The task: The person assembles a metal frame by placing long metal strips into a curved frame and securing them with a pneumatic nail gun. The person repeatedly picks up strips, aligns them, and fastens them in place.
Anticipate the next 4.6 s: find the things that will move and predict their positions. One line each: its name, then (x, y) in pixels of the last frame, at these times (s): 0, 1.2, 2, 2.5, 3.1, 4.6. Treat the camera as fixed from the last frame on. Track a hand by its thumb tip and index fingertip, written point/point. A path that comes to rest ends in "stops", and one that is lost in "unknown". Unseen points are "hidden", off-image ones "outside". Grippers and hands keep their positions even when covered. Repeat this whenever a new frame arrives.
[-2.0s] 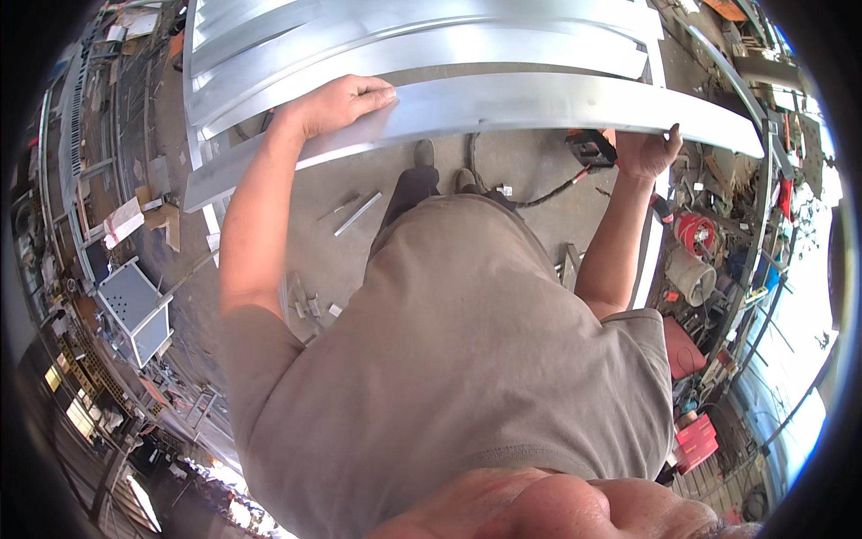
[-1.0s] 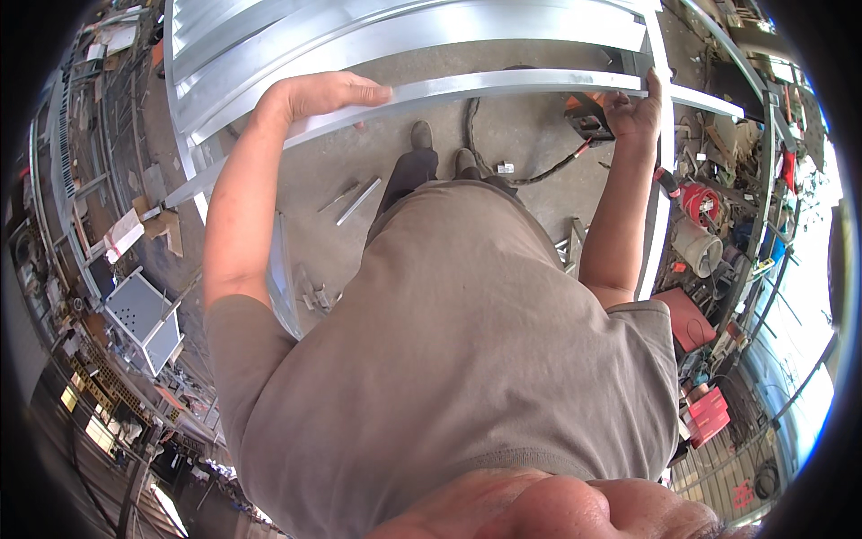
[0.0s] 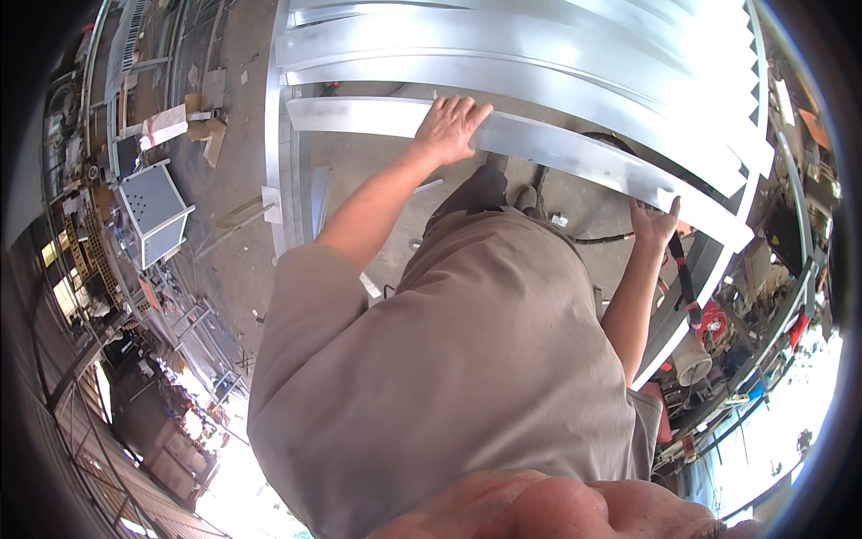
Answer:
long silver metal strip: (525, 139) (596, 144) (602, 148) (607, 152) (604, 159) (603, 151)
left hand: (468, 148)/(486, 108) (577, 143)/(579, 114) (572, 145)/(580, 117) (570, 144)/(582, 119) (559, 143)/(570, 116) (576, 146)/(587, 123)
right hand: (678, 196)/(656, 178) (643, 167)/(624, 153) (637, 169)/(619, 158) (718, 316)/(716, 315) (674, 309)/(665, 310) (791, 338)/(800, 323)

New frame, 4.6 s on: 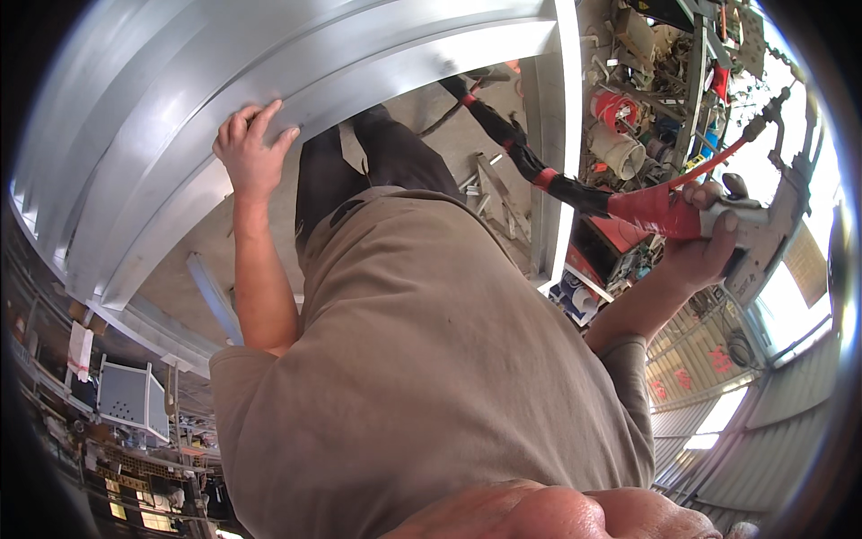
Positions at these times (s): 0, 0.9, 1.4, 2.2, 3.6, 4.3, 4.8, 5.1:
long silver metal strip: (323, 106) (324, 107) (325, 107) (322, 109) (325, 104) (288, 136) stops
long silver metal strip with a dark smudge: (256, 47) (256, 47) (256, 47) (256, 47) (256, 47) (249, 35) (206, 77) (154, 67)
gray gun tool with red handle and hose: (748, 229) (619, 37) (608, 19) (596, 14) (672, 49) (539, 187) (541, 211) (537, 230)
left hand: (293, 131)/(280, 103) (297, 128)/(282, 100) (300, 127)/(284, 99) (300, 127)/(284, 101) (301, 126)/(285, 100) (172, 135)/(137, 97) (192, 174)/(139, 126) (213, 305)/(103, 239)
right hand: (719, 215)/(732, 176) (604, 56)/(607, 50) (601, 49)/(607, 46) (590, 47)/(600, 44) (647, 80)/(655, 85) (514, 204)/(527, 185) (509, 226)/(522, 206) (510, 239)/(522, 226)

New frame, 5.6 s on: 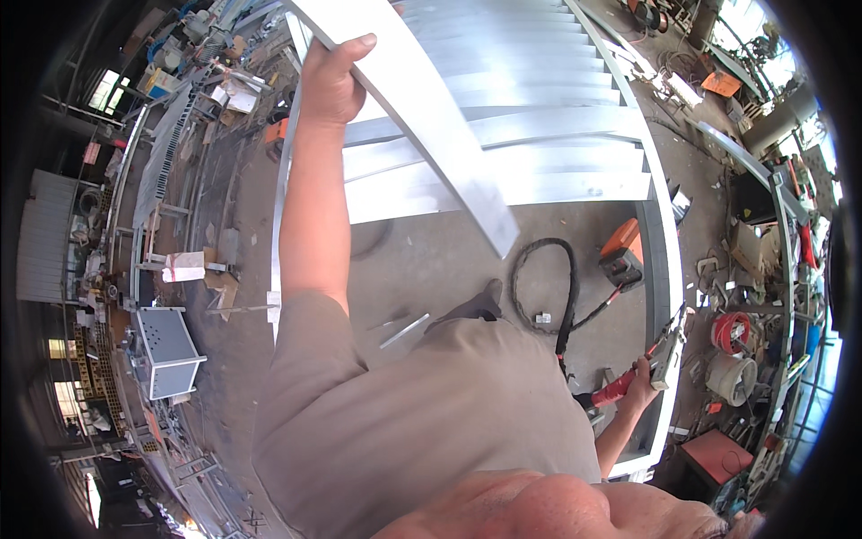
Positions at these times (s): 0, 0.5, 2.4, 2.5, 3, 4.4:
long silver metal strip with a dark smudge: (370, 40) (393, 162) (516, 236) (518, 237) (521, 231) (514, 232)
gray gun tool with red handle and hose: (664, 361) (683, 341) (681, 342) (680, 340) (678, 330) (677, 303)
left hand: (369, 37)/outside (383, 162)/(375, 146) (490, 252)/(480, 231) (482, 254)/(498, 212) (475, 243)/(496, 204) (485, 245)/(499, 210)
right hand: (641, 359)/(646, 355) (661, 341)/(663, 342) (656, 345)/(660, 341) (654, 341)/(659, 337) (651, 326)/(655, 325) (648, 305)/(654, 305)

